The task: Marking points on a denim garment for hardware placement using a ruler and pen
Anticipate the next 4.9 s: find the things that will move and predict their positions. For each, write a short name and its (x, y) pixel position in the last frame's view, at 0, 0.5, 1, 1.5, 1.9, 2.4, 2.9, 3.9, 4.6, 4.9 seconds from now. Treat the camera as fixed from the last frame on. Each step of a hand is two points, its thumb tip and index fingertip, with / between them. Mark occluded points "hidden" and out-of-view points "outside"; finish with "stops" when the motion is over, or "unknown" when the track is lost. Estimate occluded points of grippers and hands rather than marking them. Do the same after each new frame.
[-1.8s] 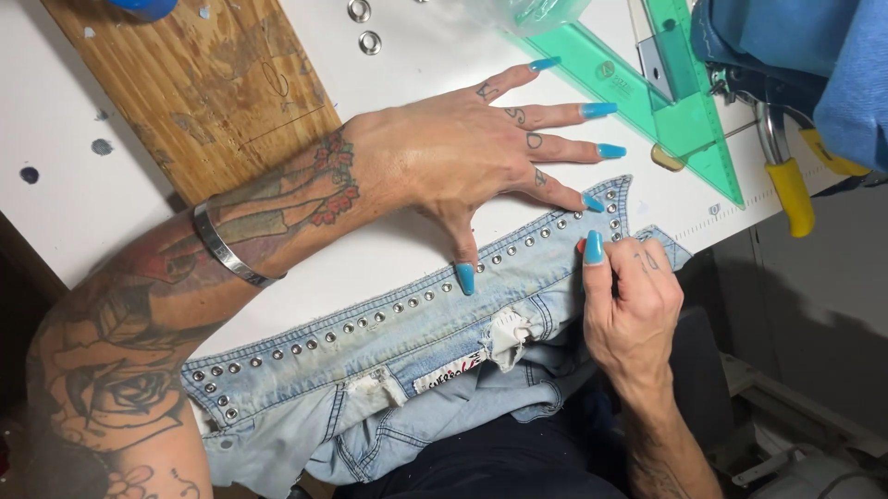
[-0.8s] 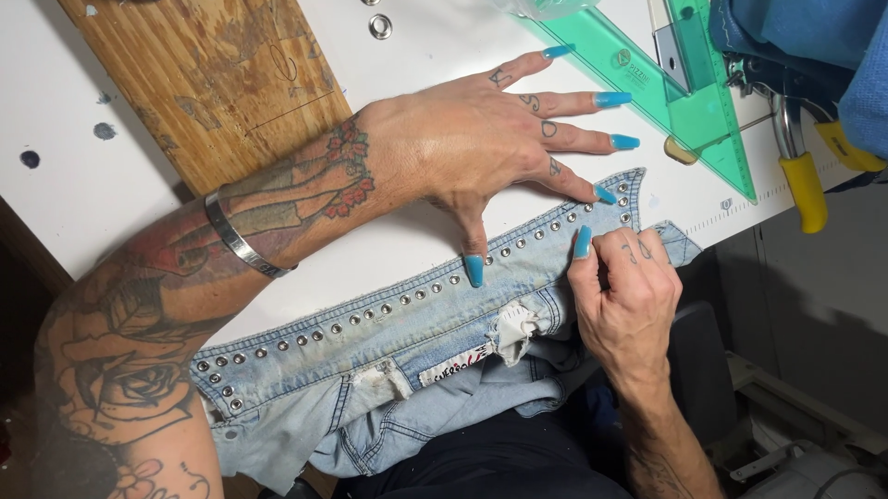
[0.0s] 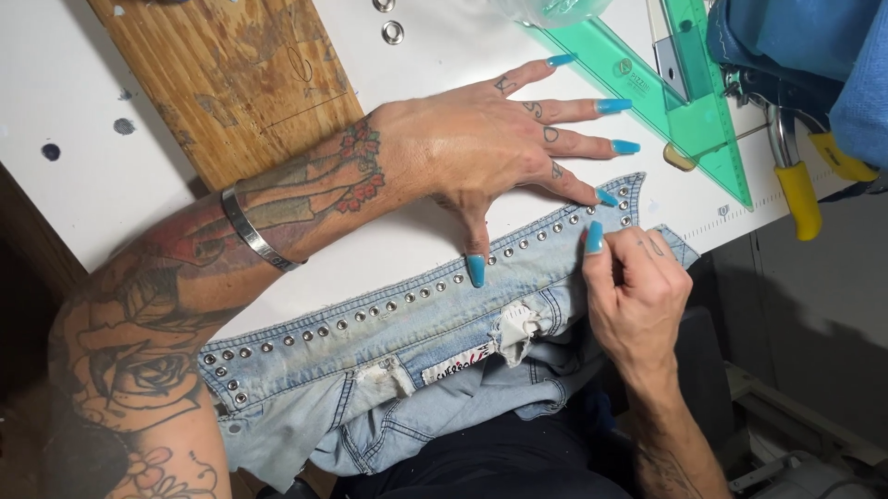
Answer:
red tailor's chalk: hidden (745, 272) (578, 239) (570, 250) (602, 260) (642, 272) (609, 268) hidden hidden (583, 267)
right hand: (594, 234)/(607, 270) (757, 275)/(733, 294) (593, 240)/(601, 278) (582, 247)/(593, 285) (586, 241)/(595, 276) (659, 269)/(639, 297) (615, 275)/(599, 281) (549, 260)/(564, 301) (542, 263)/(560, 296) (595, 269)/(583, 284)

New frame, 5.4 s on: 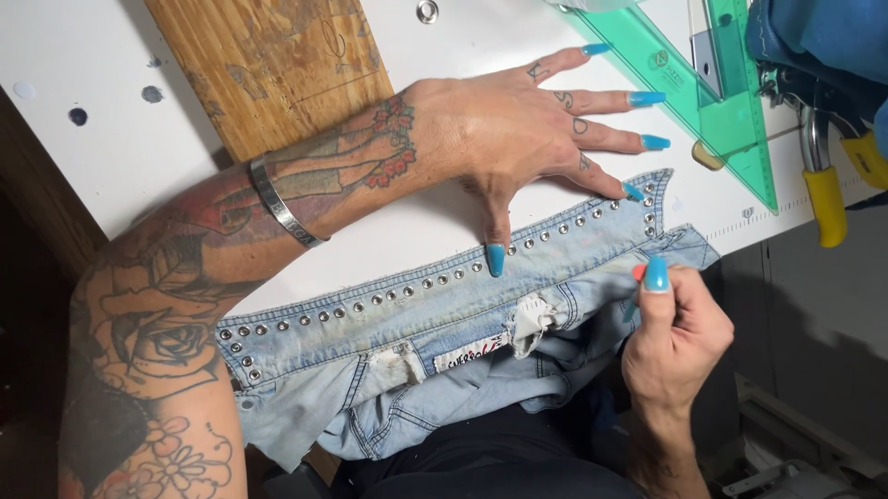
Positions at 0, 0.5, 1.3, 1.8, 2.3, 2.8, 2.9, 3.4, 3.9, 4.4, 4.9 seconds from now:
red tailor's chalk: (640, 273) (570, 276) hidden hidden (630, 298) (585, 345) (559, 355) (509, 347) hidden hidden hidden
left hand: (483, 263)/(623, 196) (474, 262)/(619, 197) (471, 273)/(619, 203) (477, 262)/(621, 198) (473, 247)/(623, 192) (408, 324)/(526, 226) (408, 321)/(532, 231) (391, 317)/(510, 248) (390, 333)/(512, 247) (382, 332)/(520, 249) (392, 331)/(524, 266)
right hand: (657, 272)/(633, 286) (584, 277)/(579, 307) (523, 273)/(537, 307) (519, 275)/(536, 310) (642, 298)/(620, 304) (597, 348)/(586, 365) (571, 357)/(557, 363) (518, 351)/(511, 367) (465, 294)/(477, 331) (466, 295)/(485, 341) (478, 294)/(498, 333)

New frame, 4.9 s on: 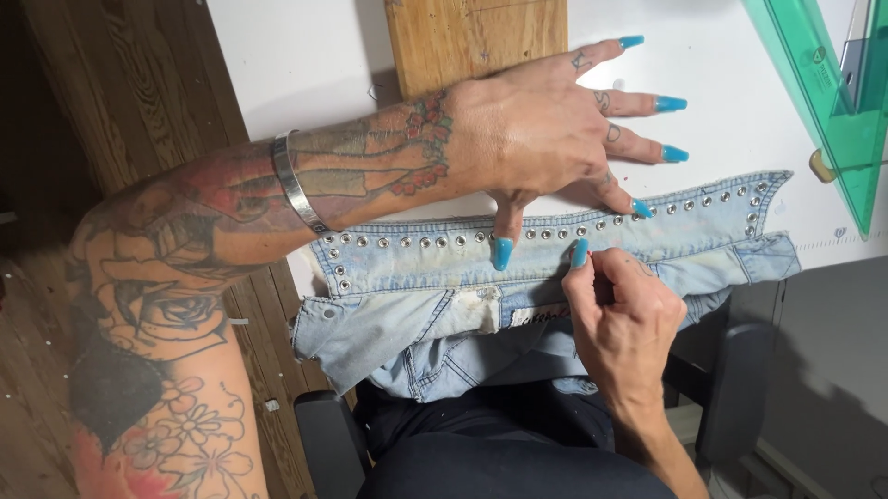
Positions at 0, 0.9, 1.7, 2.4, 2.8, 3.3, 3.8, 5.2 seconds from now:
red tailor's chalk: hidden hidden (536, 320) (537, 314) (538, 306) (533, 311) (536, 319) (812, 196)
left hand: (505, 275)/(661, 232) (505, 345)/(505, 309) (473, 337)/(438, 281) (456, 349)/(421, 298) (407, 354)/(367, 311) (403, 360)/(375, 321) (456, 364)/(433, 323) (469, 400)/(422, 327)
right hand: (587, 258)/(601, 298) (605, 311)/(589, 314) (549, 313)/(563, 346) (547, 306)/(562, 339) (551, 299)/(550, 314) (545, 302)/(543, 314) (545, 313)/(562, 347) (840, 211)/(860, 246)

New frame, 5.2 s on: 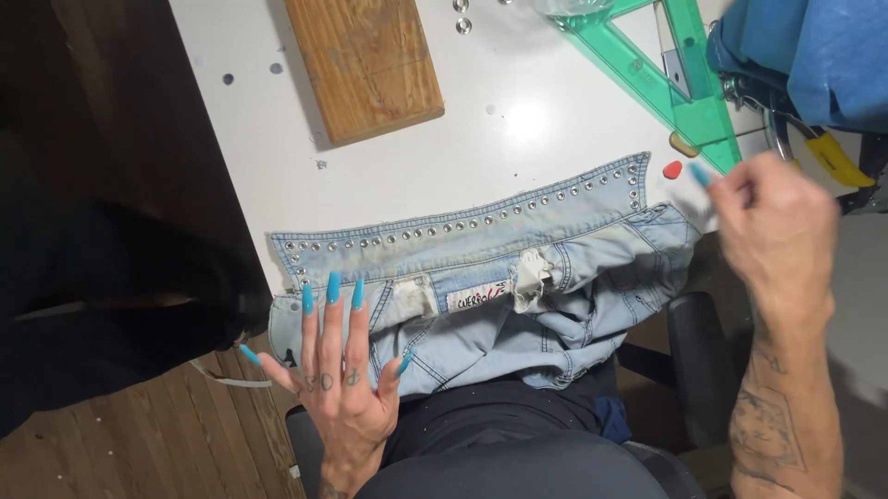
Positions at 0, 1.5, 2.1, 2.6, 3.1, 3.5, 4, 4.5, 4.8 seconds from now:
green triangular ruler: (669, 76) (574, 304) (466, 304) (468, 325) (519, 205) (512, 149) (549, 147) (534, 158) (536, 159)
left hand: (398, 359)/(360, 307) (530, 346)/(545, 327) (452, 343)/(457, 326) (447, 361)/(456, 340) (382, 254)/(381, 193) (490, 207)/(474, 172) (526, 169)/(507, 145) (513, 171)/(492, 152) (513, 170)/(491, 149)
right hand: (707, 176)/(733, 202) (683, 308)/(671, 299) (635, 252)/(634, 241) (673, 289)/(678, 246) (617, 324)/(596, 310) (573, 336)/(546, 323) (621, 288)/(642, 250) (610, 275)/(625, 224) (606, 275)/(624, 224)

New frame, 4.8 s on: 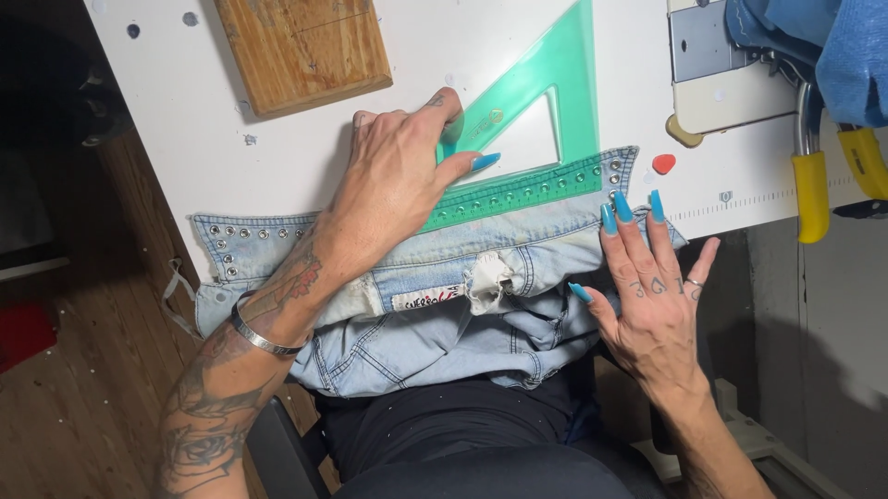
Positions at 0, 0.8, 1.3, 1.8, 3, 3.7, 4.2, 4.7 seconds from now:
red tailor's chalk: (663, 164) (663, 164) (668, 164) (673, 164) (689, 203) (629, 207) (667, 226) (642, 229)
right hand: (580, 286)/(607, 229) (709, 174)/(729, 178) (664, 146)/(704, 167) (652, 160)/(702, 168) (702, 195)/(688, 201) (638, 205)/(643, 229) (677, 223)/(667, 236) (652, 227)/(643, 242)

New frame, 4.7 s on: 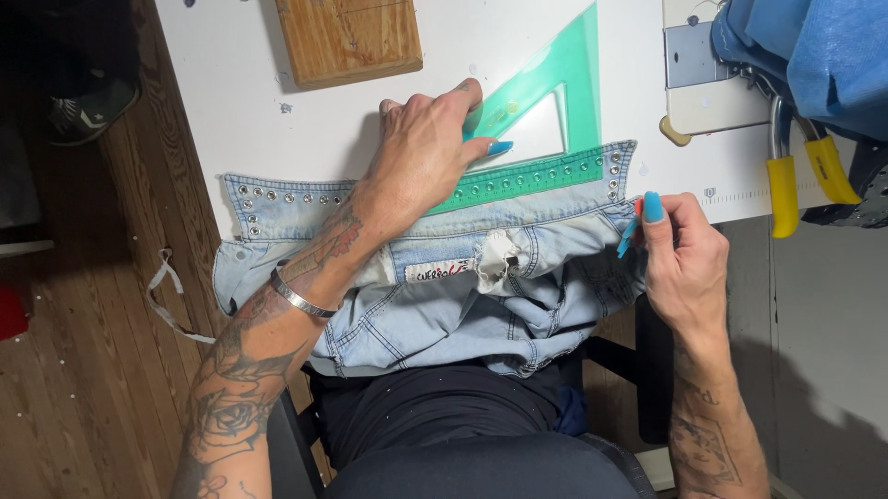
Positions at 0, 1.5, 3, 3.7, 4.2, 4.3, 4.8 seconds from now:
red tailor's chalk: (640, 207) (621, 206) (617, 206) hidden hidden hidden hidden
right hand: (648, 205)/(639, 223) (633, 202)/(628, 224) (628, 203)/(624, 224) (566, 191)/(583, 202) stops

